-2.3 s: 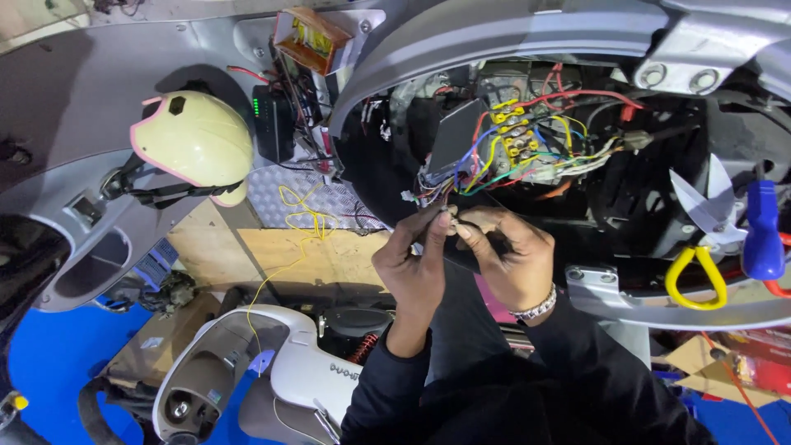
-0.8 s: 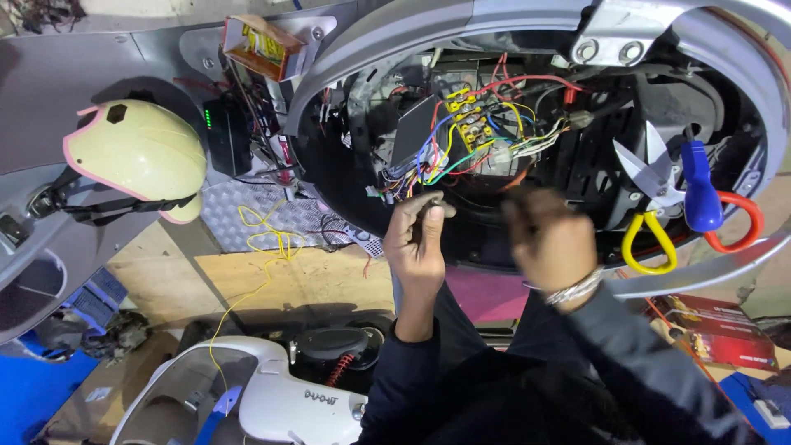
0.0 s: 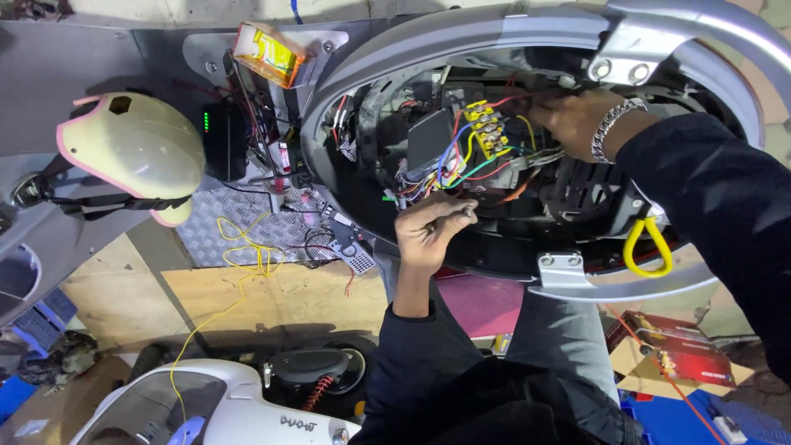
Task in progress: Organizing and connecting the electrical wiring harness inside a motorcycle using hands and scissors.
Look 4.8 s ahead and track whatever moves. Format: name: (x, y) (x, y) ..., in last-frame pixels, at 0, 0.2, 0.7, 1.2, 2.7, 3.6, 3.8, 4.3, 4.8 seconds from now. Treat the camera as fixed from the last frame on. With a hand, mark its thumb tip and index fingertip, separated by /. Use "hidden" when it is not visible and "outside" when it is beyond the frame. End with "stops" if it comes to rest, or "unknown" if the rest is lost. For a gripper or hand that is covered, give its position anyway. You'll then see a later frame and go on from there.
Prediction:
multicolored wiring harness with yellow terminal block: (486, 138) (486, 140) (488, 139) (497, 140) (506, 130) (513, 126) (511, 121) (533, 110) (541, 110)
left hand: (468, 219)/(466, 206) (470, 218)/(465, 208) (478, 209)/(478, 201) (488, 192)/(488, 189) (518, 165)/(518, 159) (521, 149)/(513, 160) (522, 137)/(510, 138) (544, 116)/(528, 119) (546, 114)/(541, 109)
right hand: (565, 128)/(523, 111) (570, 136)/(561, 134) (603, 132)/(615, 131) (567, 147)/(565, 133) (537, 153)/(543, 150) (516, 181)/(508, 174) (484, 163)/(482, 152) (517, 144)/(515, 140) (518, 144)/(513, 142)

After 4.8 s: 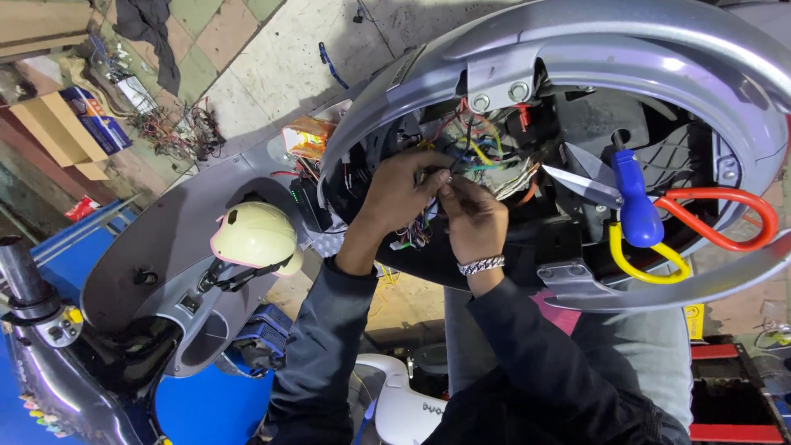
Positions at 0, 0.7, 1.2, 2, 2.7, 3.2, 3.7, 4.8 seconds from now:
multicolored wiring harness with yellow terminal block: (455, 151) (467, 156) (460, 160) (442, 163) (449, 153) (450, 152) (448, 153) (446, 158)
left hand: (445, 163)/(451, 152) (469, 170)/(464, 164) (455, 164)/(460, 166) (431, 186)/(444, 177) (465, 167)/(468, 158) (468, 173)/(463, 168) (465, 168)/(456, 165) (458, 178)/(454, 175)
right hand: (448, 186)/(449, 182) (461, 186)/(461, 188) (466, 184)/(467, 183) (465, 183)/(464, 183) (458, 182)/(460, 184) (468, 177)/(467, 194) (462, 176)/(463, 186) (458, 188)/(456, 186)

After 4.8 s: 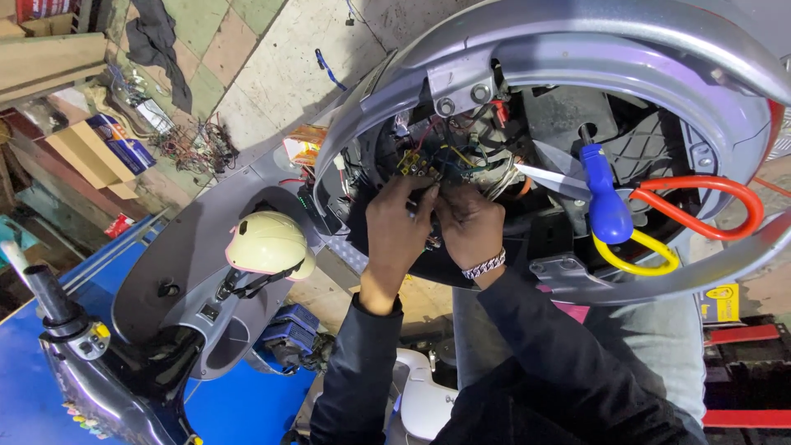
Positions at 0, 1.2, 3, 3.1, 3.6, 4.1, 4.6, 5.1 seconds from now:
scissors with yellow and red handles: (602, 195) (602, 195) (602, 195) (602, 195) (595, 196) (600, 192) (539, 271) (490, 241)
multicolored wiring harness with yellow terminal block: (426, 163) (415, 191) (401, 220) (401, 220) (404, 223) (413, 250) (417, 250) (409, 263)
left hand: (433, 184)/(430, 182) (391, 233)/(395, 250) (267, 274)/(267, 273) (296, 310)/(297, 308) (444, 212)/(449, 207) (456, 190)/(443, 181) (441, 165)/(444, 144) (451, 135)/(455, 118)
right hand: (437, 193)/(436, 191) (402, 264)/(395, 241) (641, 219)/(657, 172) (647, 232)/(652, 210) (628, 244)/(622, 212) (621, 236)/(628, 194) (537, 309)/(535, 271) (474, 289)/(499, 239)

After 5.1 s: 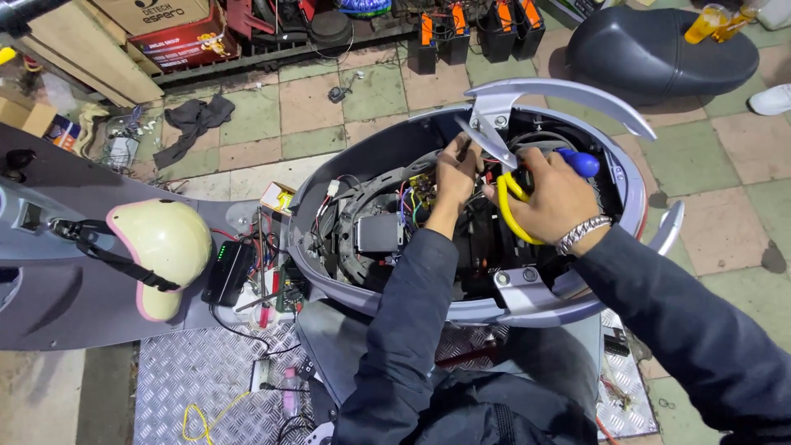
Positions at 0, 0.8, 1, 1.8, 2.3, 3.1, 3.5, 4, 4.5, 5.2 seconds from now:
scissors with yellow and red handles: (508, 164) (503, 161) (508, 162) (504, 160) (503, 161) (495, 160) (542, 99) (474, 148) stops
thin black wire: (471, 146) (476, 144) (479, 143) (489, 156) (482, 151) (476, 154) (479, 143) (456, 138) (446, 142) (444, 143)
left hand: (477, 142)/(479, 140) (481, 141)/(485, 132) (483, 142)/(487, 134) (486, 147)/(488, 153) (476, 141)/(481, 146) (474, 141)/(471, 156) (479, 144)/(482, 142) (465, 139)/(459, 126) (458, 136)/(452, 126) (461, 137)/(452, 125)
right hand: (486, 194)/(518, 158) (490, 180)/(514, 159) (496, 179)/(518, 160) (507, 167)/(515, 156) (494, 170)/(513, 177) (482, 170)/(490, 180) (519, 122)/(525, 110) (473, 170)/(486, 149) (468, 180)/(492, 150) (465, 178)/(490, 144)

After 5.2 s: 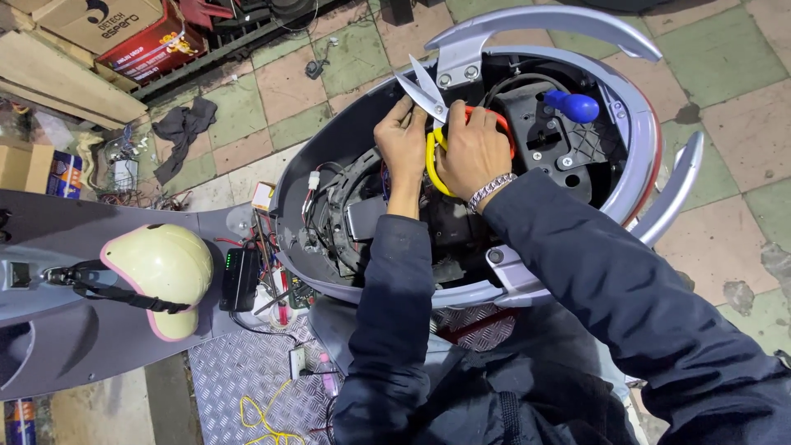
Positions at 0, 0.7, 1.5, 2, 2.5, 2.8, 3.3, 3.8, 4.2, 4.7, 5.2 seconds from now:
scissors with yellow and red handles: (441, 116) (440, 115) (445, 100) (452, 86) (466, 72) (476, 68) (486, 59) (476, 63) (473, 71) (459, 89) outside
multicolored wiring harness with yellow terminal block: hidden hidden hidden (425, 177) (411, 185) (412, 191) (411, 181) (409, 182) (411, 185) (408, 178) (404, 171)
thin black wire: (410, 114) (412, 116) (424, 104) (434, 113) (432, 123) (440, 124) (444, 120) (440, 120) (444, 120) (439, 104) (462, 59)
left hand: (426, 104)/(415, 91) (424, 103)/(413, 93) (425, 104)/(413, 90) (422, 100)/(431, 111) (426, 137)/(419, 133) (422, 143)/(426, 145) (430, 135)/(430, 134) (428, 140)/(428, 133) (423, 134)/(424, 99) (447, 104)/(449, 86) (469, 65)/(465, 51)
right hand: (440, 149)/(461, 105) (438, 149)/(456, 108) (448, 125)/(453, 100) (441, 124)/(450, 87) (439, 102)/(452, 76) (447, 98)/(462, 75) (461, 91)/(471, 68) (446, 101)/(455, 74) (447, 106)/(455, 79) (436, 130)/(441, 99) (603, 37)/(604, 1)

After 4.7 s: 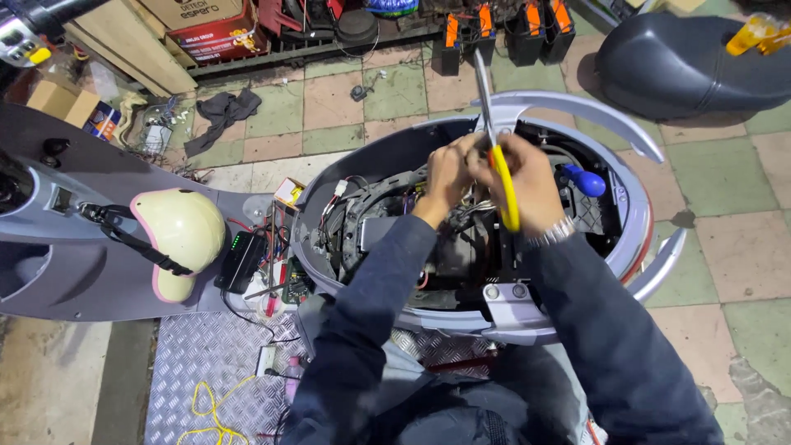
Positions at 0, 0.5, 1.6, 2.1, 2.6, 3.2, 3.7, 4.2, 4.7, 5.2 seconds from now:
scissors with yellow and red handles: (494, 143) (643, 104) (570, 123) (553, 129) (551, 126) (546, 118) (553, 129) (561, 130) (570, 95) (584, 108)
thin black wire: (472, 151) (499, 119) (516, 123) (506, 123) (509, 123) (503, 125) (508, 118) (521, 121) (504, 118) (492, 114)
left hand: (477, 152)/(483, 138) (504, 126)/(503, 114) (517, 129)/(519, 126) (513, 129)/(512, 125) (514, 131)/(514, 126) (505, 136)/(506, 127) (522, 120)/(520, 133) (538, 121)/(521, 151) (519, 117)/(518, 130) (500, 120)/(510, 132)
right hand: (468, 170)/(477, 147) (617, 133)/(622, 107) (556, 139)/(565, 149) (551, 148)/(566, 121) (554, 147)/(567, 120) (562, 131)/(548, 102) (554, 137)/(557, 119) (558, 149)/(566, 131) (561, 108)/(574, 93) (572, 125)/(589, 104)

